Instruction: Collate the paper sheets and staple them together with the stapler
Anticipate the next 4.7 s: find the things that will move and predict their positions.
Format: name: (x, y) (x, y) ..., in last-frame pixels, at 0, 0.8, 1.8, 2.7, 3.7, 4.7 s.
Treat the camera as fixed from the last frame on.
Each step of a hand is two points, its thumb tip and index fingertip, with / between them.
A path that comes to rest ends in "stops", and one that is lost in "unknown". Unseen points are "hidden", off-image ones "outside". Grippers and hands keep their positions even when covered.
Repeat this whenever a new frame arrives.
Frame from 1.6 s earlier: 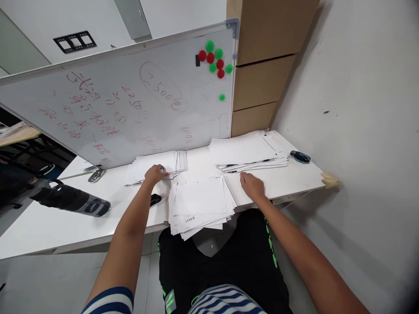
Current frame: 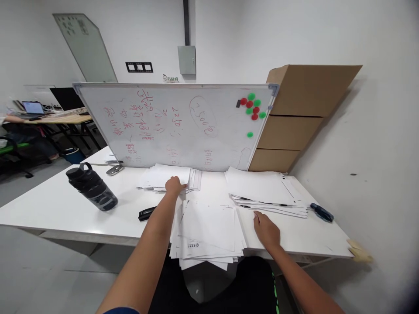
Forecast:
black stapler: (147, 214) (147, 214) (147, 214) (147, 214) (156, 217) (154, 225)
set of white paper sheets: (168, 176) (167, 176) (218, 212) (207, 235) (200, 237) (174, 237)
left hand: (187, 185)/(178, 182) (181, 183)/(177, 183) (191, 219)/(196, 206) (187, 231)/(189, 228) (158, 219)/(157, 211) (158, 216)/(159, 214)
right hand: (258, 217)/(255, 212) (258, 216)/(255, 211) (252, 235)/(242, 211) (225, 233)/(221, 232) (219, 241)/(216, 232) (189, 237)/(199, 217)

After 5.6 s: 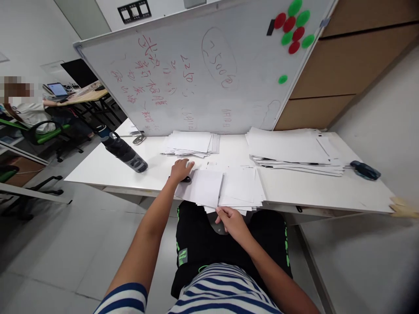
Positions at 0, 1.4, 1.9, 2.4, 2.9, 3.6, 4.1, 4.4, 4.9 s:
set of white paper sheets: (204, 188) hidden (189, 181) (198, 184) (197, 183) (197, 183) (222, 181) (229, 188) (227, 182)
left hand: (193, 163)/(189, 161) (193, 164)/(190, 162) (192, 165)/(190, 162) (193, 165)/(190, 163) (193, 165)/(191, 164) (188, 161)/(188, 163) (175, 171)/(180, 177) stops

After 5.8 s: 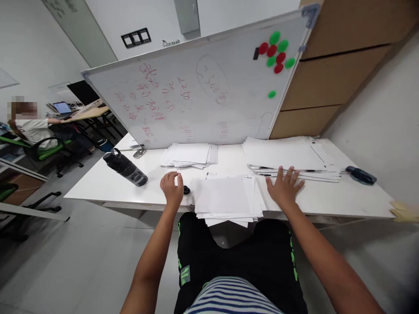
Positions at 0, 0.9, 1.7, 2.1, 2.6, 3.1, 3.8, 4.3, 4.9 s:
set of printed sheets with dark smudges: hidden (188, 150) (188, 150) (188, 150) (188, 150) (189, 148) (238, 191) (249, 248) (232, 198)
left hand: (179, 174)/(179, 173) (205, 158)/(205, 158) (206, 160)/(205, 159) (205, 160)/(206, 159) (207, 159)/(206, 159) (206, 160)/(205, 160) (205, 197)/(200, 195) (225, 244)/(216, 236) (191, 208)/(185, 195)

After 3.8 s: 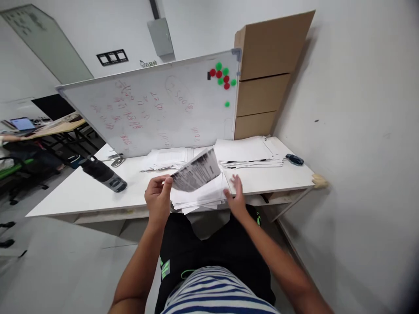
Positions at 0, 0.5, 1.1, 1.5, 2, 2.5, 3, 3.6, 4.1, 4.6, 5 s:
set of printed sheets with dark smudges: (196, 172) (208, 211) (194, 176) (189, 177) (196, 185) (203, 187) (184, 196) (181, 196) (177, 198) stops
left hand: (170, 177)/(168, 178) (187, 210)/(184, 210) (162, 191)/(158, 185) (180, 181)/(179, 178) (172, 181)/(166, 174) (165, 190)/(164, 186) (158, 194)/(157, 189) (162, 194)/(160, 189) (160, 196)/(161, 190) (162, 173)/(163, 178) (169, 176)/(165, 177)
right hand: (225, 185)/(234, 171) (208, 219)/(202, 223) (206, 185)/(209, 179) (204, 181)/(205, 172) (213, 186)/(217, 190) (219, 189)/(220, 190) (199, 197)/(200, 199) (193, 199)/(193, 199) (190, 199)/(191, 192) stops

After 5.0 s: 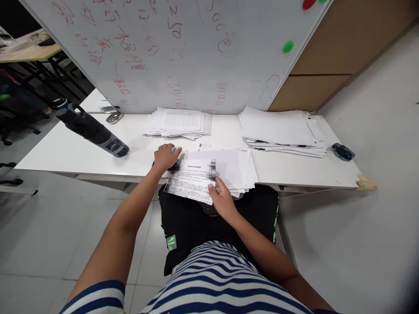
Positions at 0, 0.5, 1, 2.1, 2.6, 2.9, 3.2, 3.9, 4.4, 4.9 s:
black stapler: (172, 166) (175, 167) (175, 167) (173, 166) (170, 171) (164, 161) stops
set of printed sheets with dark smudges: (191, 179) (192, 184) (195, 185) (192, 182) (212, 164) (217, 171) (214, 170) (210, 170) stops
left hand: (180, 149)/(175, 148) (182, 150)/(178, 147) (182, 149)/(178, 147) (178, 146)/(175, 150) (164, 160)/(166, 165) (161, 159)/(164, 163) (162, 159)/(163, 163) (175, 144)/(174, 140) (197, 128)/(194, 125) (199, 125)/(196, 125)
right hand: (209, 185)/(207, 176) (205, 188)/(202, 181) (204, 191)/(203, 199) (207, 193)/(208, 203) (235, 170)/(229, 170) (247, 176)/(241, 181) (244, 175)/(247, 167) (272, 160)/(275, 154) stops

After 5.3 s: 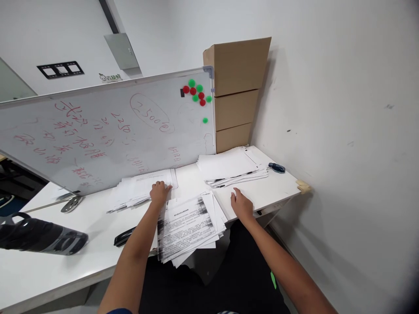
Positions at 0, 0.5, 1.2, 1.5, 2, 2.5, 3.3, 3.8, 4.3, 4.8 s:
black stapler: (124, 237) (124, 237) (124, 237) (124, 237) (124, 237) (124, 237) (124, 237) (124, 237) (128, 246) (130, 245)
set of white paper sheets: (147, 185) (144, 185) (150, 183) (159, 176) (184, 217) (182, 222) (186, 221) (190, 234) (167, 241) (151, 258)
left hand: (169, 185)/(165, 186) (162, 186)/(160, 185) (166, 184)/(162, 184) (158, 177)/(159, 181) (145, 219)/(155, 205) (156, 234)/(160, 218) (171, 232)/(171, 227) (142, 246)/(139, 234) (133, 244)/(133, 234) (136, 247)/(135, 236)
right hand: (234, 194)/(234, 188) (233, 194)/(234, 189) (234, 194)/(234, 189) (234, 194)/(234, 189) (214, 223)/(205, 209) (202, 210)/(202, 207) (203, 219)/(202, 216) (205, 230)/(205, 230) (184, 235)/(182, 229) (167, 253)/(165, 243)

